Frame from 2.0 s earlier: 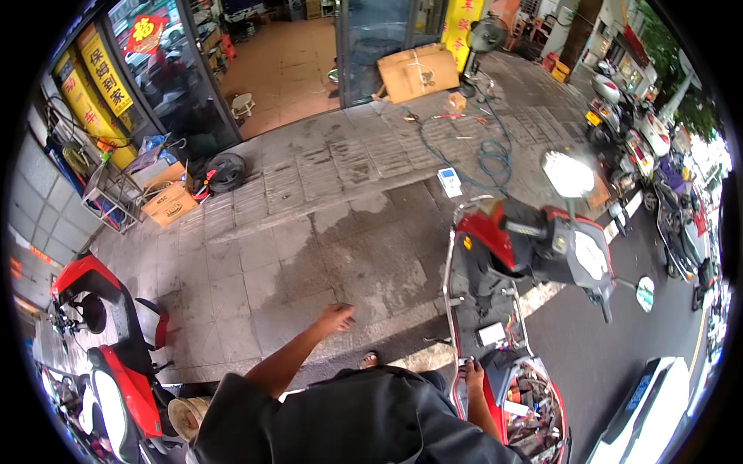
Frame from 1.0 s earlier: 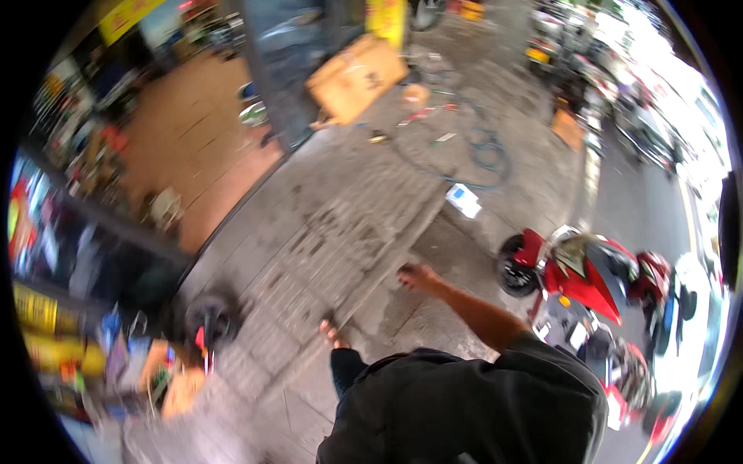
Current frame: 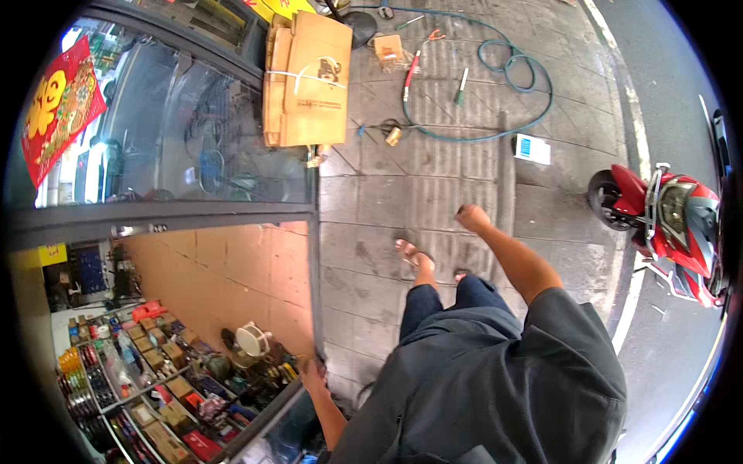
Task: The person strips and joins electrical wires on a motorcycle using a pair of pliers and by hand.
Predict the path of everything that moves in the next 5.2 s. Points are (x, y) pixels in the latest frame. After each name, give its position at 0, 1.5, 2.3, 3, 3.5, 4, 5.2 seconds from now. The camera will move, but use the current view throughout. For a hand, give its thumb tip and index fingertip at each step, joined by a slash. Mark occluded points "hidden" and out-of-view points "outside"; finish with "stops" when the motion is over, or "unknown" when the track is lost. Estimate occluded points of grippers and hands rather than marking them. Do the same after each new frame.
black-handled scissors: (385, 126) (391, 142) (340, 201) (539, 366) (574, 447) hidden (699, 335)
left hand: (305, 362)/(311, 363) (142, 221)/(136, 237) (198, 198)/(192, 204) (555, 338)/(551, 333) (578, 412)/(581, 401) (627, 357)/(622, 352) (713, 257)/(708, 257)
right hand: (455, 224)/(460, 223) (404, 155)/(408, 152) (346, 219)/(348, 219) (505, 356)/(517, 339) (575, 430)/(580, 421) (512, 432)/(507, 431) (691, 335)/(689, 335)

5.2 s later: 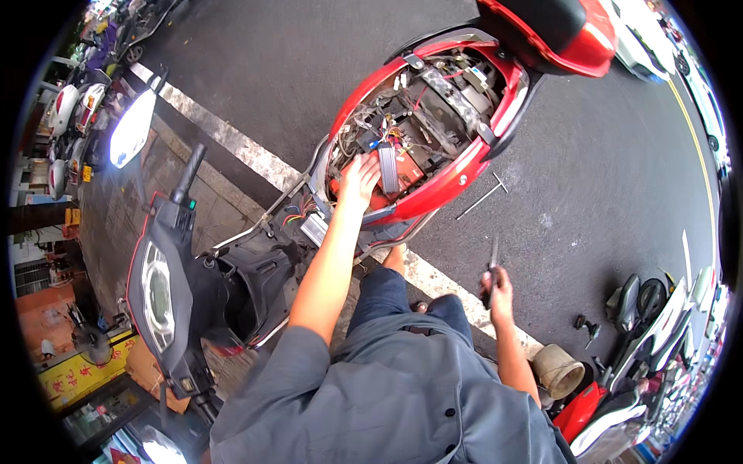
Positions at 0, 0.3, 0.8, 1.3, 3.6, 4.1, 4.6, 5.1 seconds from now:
black-handled scissors: (491, 274) (440, 233) (401, 156) (402, 165) (403, 176) stops
multicolored wire bundle with connectors: (374, 137) (385, 134) (378, 135) (383, 145) (388, 154) stops
left hand: (357, 155)/(368, 155) (380, 136)/(381, 138) (369, 140)/(376, 141) (370, 151)/(378, 153) (384, 168)/(389, 168) (383, 170)/(386, 167) (381, 167)/(385, 165) (374, 150)/(382, 156)
right hand: (484, 275)/(489, 268) (437, 248)/(442, 225) (395, 172)/(404, 147) (409, 176)/(406, 151) (406, 189)/(408, 165) stops

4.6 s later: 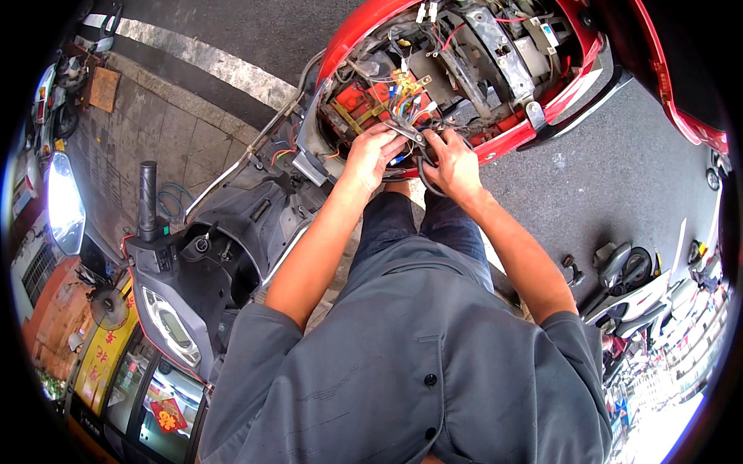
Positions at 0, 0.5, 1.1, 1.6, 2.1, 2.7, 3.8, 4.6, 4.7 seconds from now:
black-handled scissors: (420, 144) (420, 141) (423, 134) (424, 132) (425, 131) (419, 129) (427, 122) (425, 114) (427, 113)
multicolored wire bundle with connectors: (403, 111) (403, 110) (402, 106) (404, 105) (404, 104) (402, 103) (405, 99) (404, 95) (407, 92)
left hand: (392, 130)/(397, 122) (384, 105)/(394, 110) (381, 106)/(393, 109) (386, 106)/(394, 107) (391, 108)/(397, 106) (396, 112)/(397, 110) (401, 109)/(403, 104) (407, 105)/(409, 101) (408, 104)/(411, 102)
right hand: (425, 161)/(427, 131) (423, 159)/(425, 130) (424, 150)/(430, 122) (423, 151)/(430, 124) (423, 147)/(431, 121) (415, 142)/(426, 118) (417, 134)/(433, 109) (430, 126)/(430, 101) (430, 127)/(430, 104)

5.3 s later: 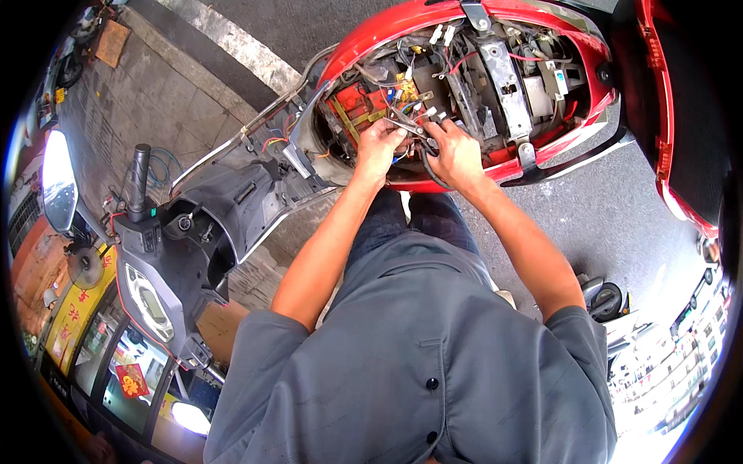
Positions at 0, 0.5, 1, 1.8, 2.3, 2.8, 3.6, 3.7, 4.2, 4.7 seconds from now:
black-handled scissors: (421, 137) (434, 136) (418, 142) (425, 134) (411, 129) (412, 127) (413, 166) (412, 165) (416, 157) (419, 157)
left hand: (404, 128)/(406, 124) (401, 125)/(403, 122) (401, 125)/(404, 121) (393, 131)/(394, 127) (383, 123)/(389, 117) (384, 131)/(389, 123) (392, 147)/(397, 142) (393, 146)/(400, 140) (403, 145)/(408, 140) (404, 143)/(408, 142)
right hand: (428, 150)/(429, 129) (419, 147)/(432, 125) (421, 152)/(424, 129) (411, 146)/(420, 120) (394, 139)/(405, 110) (394, 137)/(404, 112) (407, 181)/(427, 153) (408, 180)/(427, 153) (418, 179)/(430, 148) (418, 173)/(430, 148)

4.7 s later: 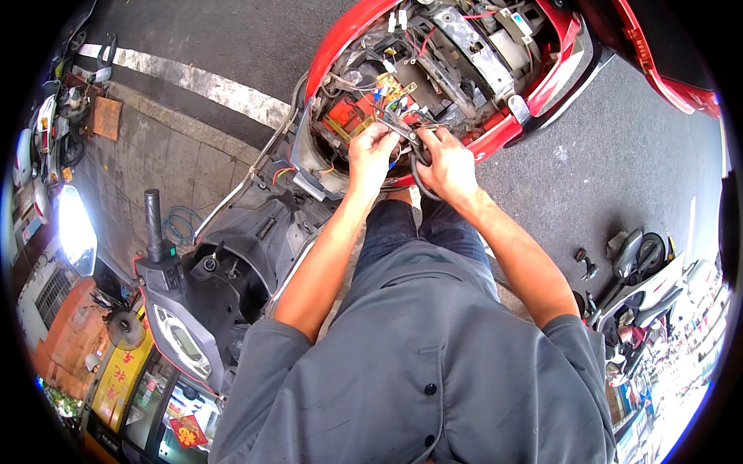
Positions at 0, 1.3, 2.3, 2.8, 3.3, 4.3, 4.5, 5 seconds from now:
black-handled scissors: (414, 142) (416, 145) (521, 63) stops
left hand: (396, 132)/(399, 131) (388, 132)/(388, 127) (375, 130)/(378, 126) (369, 121)/(373, 118) (374, 126)/(368, 123) (368, 119)/(370, 109) (385, 121)/(384, 116) (385, 124)/(385, 123)
right hand: (418, 158)/(421, 130) (414, 161)/(422, 127) (508, 66)/(519, 45) (386, 132)/(384, 121) (386, 130)/(386, 126) (396, 125)/(397, 126) (399, 129)/(399, 127) (390, 130)/(390, 129)

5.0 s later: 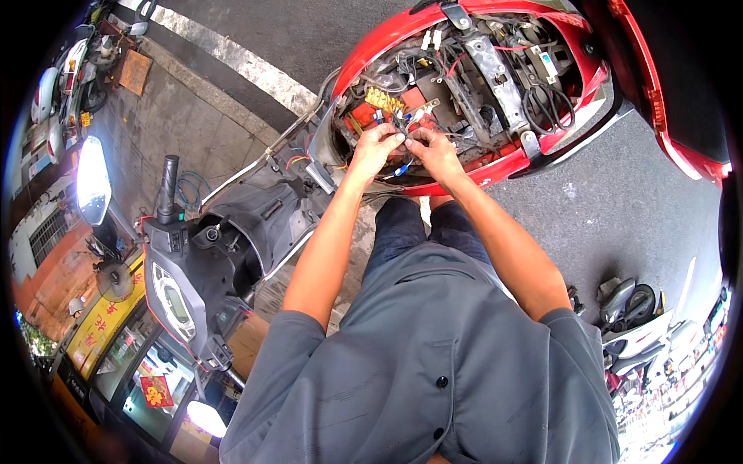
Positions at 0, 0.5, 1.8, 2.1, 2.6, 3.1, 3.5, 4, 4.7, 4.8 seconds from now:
multicolored wire bundle with connectors: (402, 126) (399, 129) (391, 128) (393, 128) (390, 126) (389, 116) (386, 118) (388, 126) stops
left hand: (402, 135)/(403, 134) (396, 142)/(392, 140) (365, 121)/(370, 123) (387, 129)/(389, 129) (392, 132)/(388, 129) (385, 129)/(383, 117) (386, 129)/(385, 118) (389, 136)/(393, 122) (386, 125)/(389, 117) (388, 125)/(391, 120)
right hand: (406, 141)/(407, 141) (404, 148)/(406, 146) (398, 142)/(400, 138) (398, 142)/(401, 139) (394, 143)/(401, 140) (393, 123)/(398, 121) (392, 124)/(394, 126) (399, 121)/(404, 117) (395, 127)/(402, 129) (395, 129)/(401, 131)

